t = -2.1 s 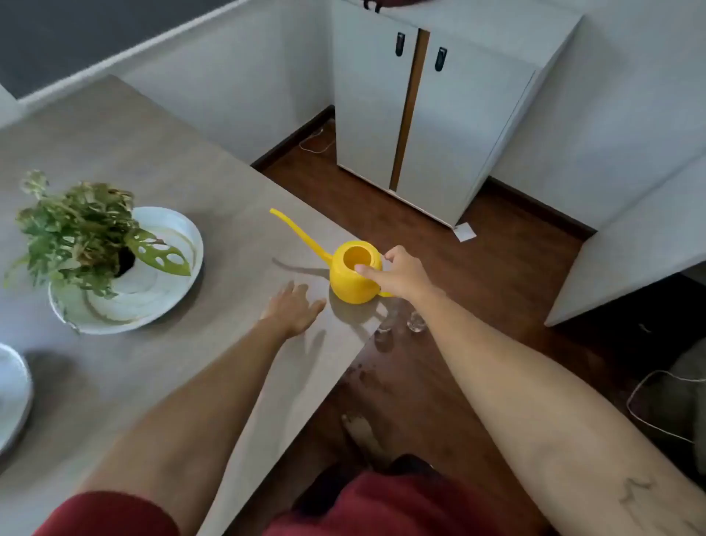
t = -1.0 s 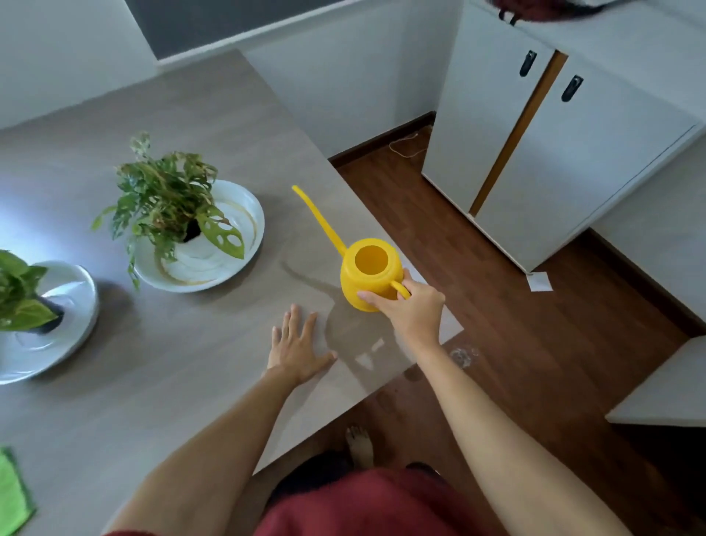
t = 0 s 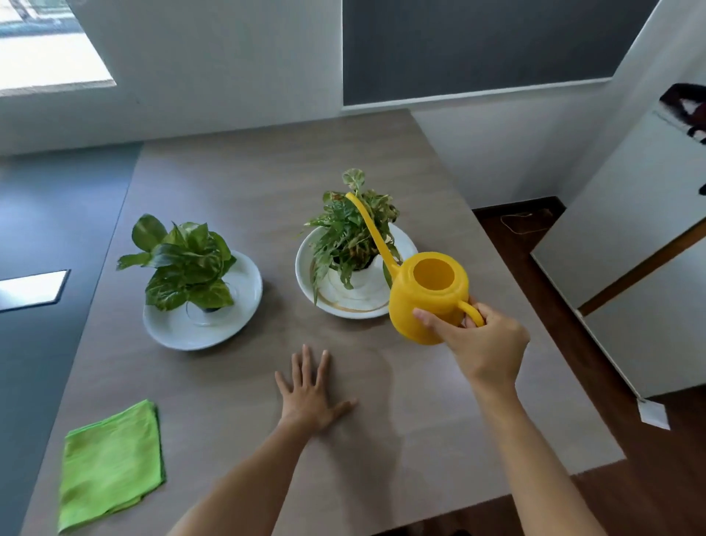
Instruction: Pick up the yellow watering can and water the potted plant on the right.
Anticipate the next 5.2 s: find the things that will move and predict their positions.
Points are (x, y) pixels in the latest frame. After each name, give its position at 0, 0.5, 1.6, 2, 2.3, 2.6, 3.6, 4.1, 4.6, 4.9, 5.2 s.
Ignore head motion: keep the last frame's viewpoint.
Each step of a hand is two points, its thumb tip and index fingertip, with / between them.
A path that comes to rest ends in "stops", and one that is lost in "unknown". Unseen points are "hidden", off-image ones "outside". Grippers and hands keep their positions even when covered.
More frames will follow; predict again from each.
yellow watering can: (428, 296) (442, 288) (435, 272) (435, 273) (434, 270) (433, 269) (438, 278) (436, 279) (430, 280) (425, 281) (423, 284)
left hand: (359, 395)/(324, 350) (365, 413)/(317, 350) (362, 423)/(320, 350) stops
right hand: (421, 310)/(451, 325) (431, 296)/(471, 317) (418, 273)/(468, 293) (418, 272)/(474, 292) (415, 269)/(469, 289) (413, 268)/(467, 288) (420, 277)/(472, 295) (418, 277)/(470, 296) (412, 282)/(466, 302) (408, 284)/(461, 302) (404, 286)/(461, 304)

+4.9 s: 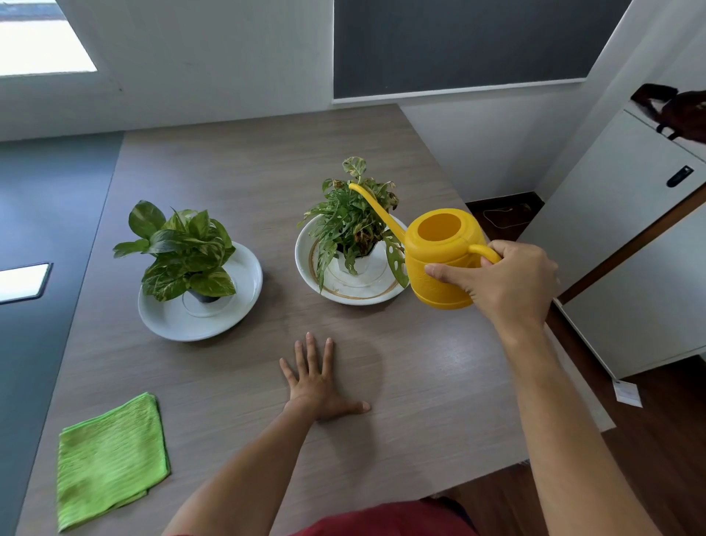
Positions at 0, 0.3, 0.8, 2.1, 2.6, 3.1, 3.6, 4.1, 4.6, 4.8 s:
yellow watering can: (442, 257) (441, 260) (444, 266) (463, 269) (466, 262) (460, 249) (455, 245) (448, 246) (411, 249) (374, 254)
left hand: (372, 409)/(326, 339) (372, 408)/(326, 338) (371, 408)/(325, 339) (372, 408)/(326, 339) (372, 408)/(326, 339) (372, 408)/(326, 339) (372, 408)/(326, 339) (370, 408)/(326, 339) (331, 383)/(284, 345) (296, 381)/(242, 354)
right hand: (427, 260)/(479, 275) (424, 262)/(480, 277) (429, 266)/(476, 280) (448, 270)/(499, 288) (450, 260)/(500, 279) (443, 246)/(493, 264) (437, 242)/(490, 256) (430, 242)/(482, 258) (395, 248)/(440, 257) (361, 259)/(413, 266)

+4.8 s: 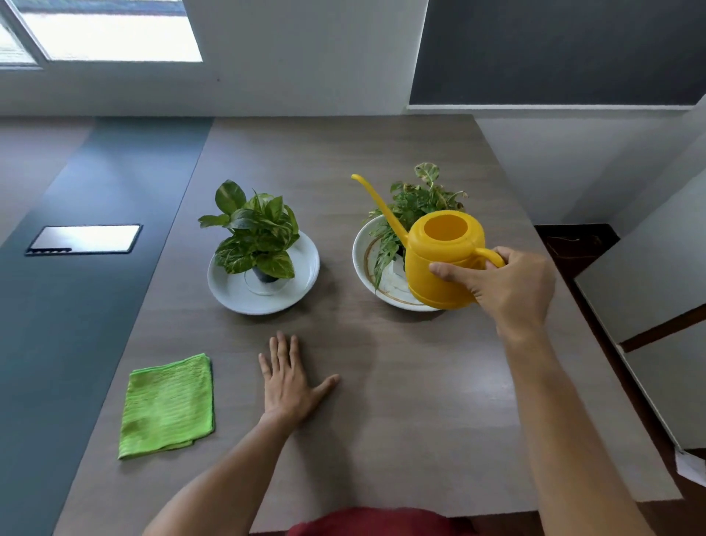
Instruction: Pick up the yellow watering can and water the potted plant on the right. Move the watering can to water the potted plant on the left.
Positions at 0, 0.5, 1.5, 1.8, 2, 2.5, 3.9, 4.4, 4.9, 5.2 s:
yellow watering can: (445, 259) (364, 250) (344, 249) (343, 247) (343, 246) (341, 245) (316, 235) (316, 233) (317, 227) (321, 224)
left hand: (338, 371)/(290, 335) (327, 387)/(273, 338) (326, 394)/(273, 339) stops
right hand: (430, 261)/(483, 277) (352, 260)/(407, 266) (329, 258)/(383, 259) (328, 257)/(383, 256) (329, 256)/(385, 255) (327, 254)/(382, 254) (299, 244)/(352, 242) (298, 241)/(349, 240) (299, 234)/(352, 231) (304, 232)/(357, 231)

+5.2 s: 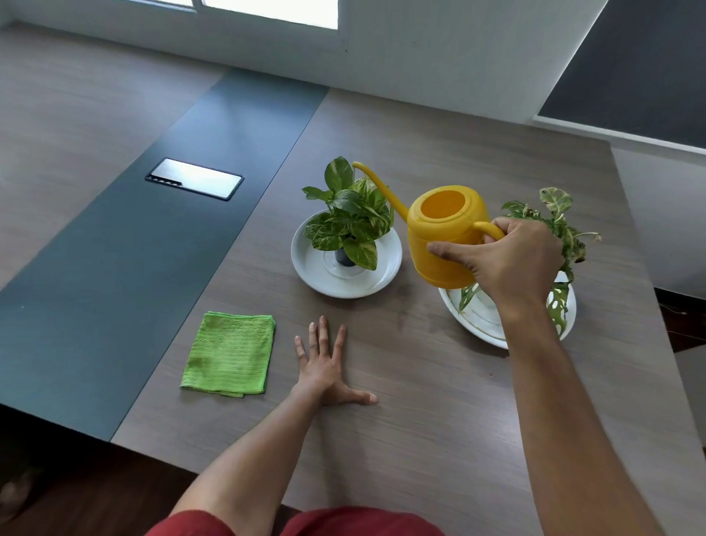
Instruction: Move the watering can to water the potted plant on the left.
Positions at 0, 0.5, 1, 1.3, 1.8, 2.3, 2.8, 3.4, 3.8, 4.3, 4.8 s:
yellow watering can: (448, 235) (458, 238) (466, 244) (467, 250) (461, 260) (452, 258) (443, 254) (444, 248) (445, 246) (440, 243) (438, 245)
right hand: (427, 238)/(486, 254) (436, 240)/(497, 253) (445, 245)/(505, 262) (446, 252)/(510, 270) (443, 263)/(499, 281) (433, 265)/(499, 282) (426, 259)/(480, 274) (424, 254)/(483, 269) (426, 250)/(487, 266) (420, 249)/(482, 264) (416, 249)/(478, 258)

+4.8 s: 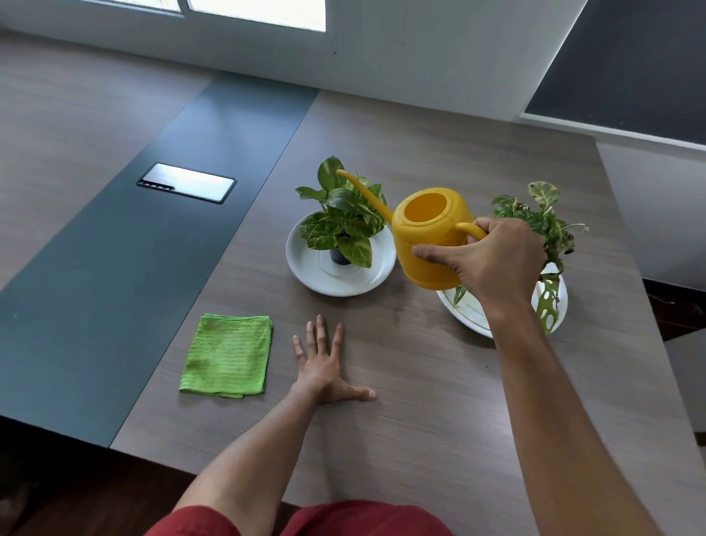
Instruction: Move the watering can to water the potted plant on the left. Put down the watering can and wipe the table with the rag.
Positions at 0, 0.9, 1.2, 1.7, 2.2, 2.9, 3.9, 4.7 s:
yellow watering can: (431, 238) (439, 253) (462, 280) (548, 354) (657, 458) (671, 482) stops
left hand: (377, 394)/(335, 323) (377, 393)/(335, 321) (383, 383)/(343, 325) (459, 426)/(425, 359) (553, 486)/(519, 401) (590, 503)/(543, 410) (517, 452)/(486, 389) (322, 375)/(293, 335)
right hand: (410, 243)/(470, 249) (431, 260)/(478, 282) (459, 294)/(503, 320) (561, 383)/(597, 412) (685, 490)/outside (694, 517)/outside (571, 447)/(595, 427) (389, 391)/(408, 363)

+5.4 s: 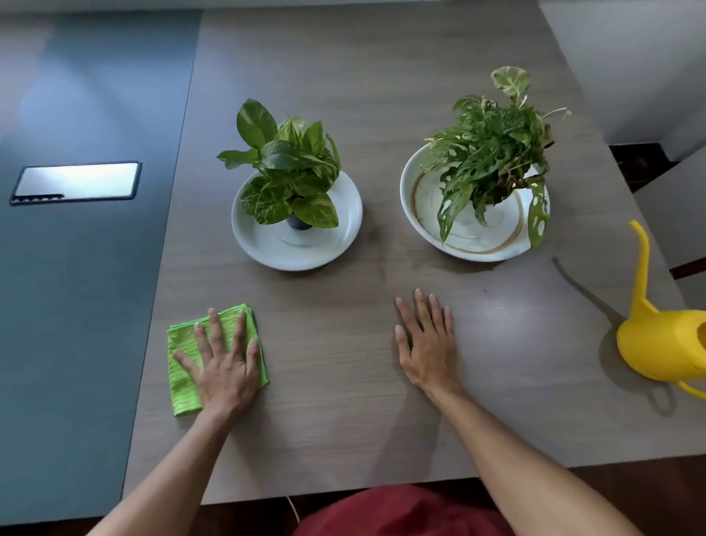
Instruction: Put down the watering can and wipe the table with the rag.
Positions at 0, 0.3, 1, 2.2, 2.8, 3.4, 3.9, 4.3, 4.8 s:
folded green rag: (216, 358) (228, 326) (325, 319) (482, 309) (510, 309) (568, 256) (558, 319) (534, 371) (439, 351)
left hand: (253, 341)/(240, 315) (262, 307)/(248, 283) (365, 307)/(351, 280) (483, 304)/(461, 280) (432, 297)/(416, 270) (432, 297)/(416, 270) (434, 297)/(417, 269) (409, 319)/(385, 290) (319, 318)/(293, 295)
right hand: (402, 328)/(403, 301) (402, 328)/(404, 300) (484, 355)/(494, 326) (532, 336)/(543, 318) (482, 300)/(492, 275) (541, 242)/(553, 226) (527, 313)/(536, 286) (501, 363)/(512, 333) (408, 351)/(415, 318)

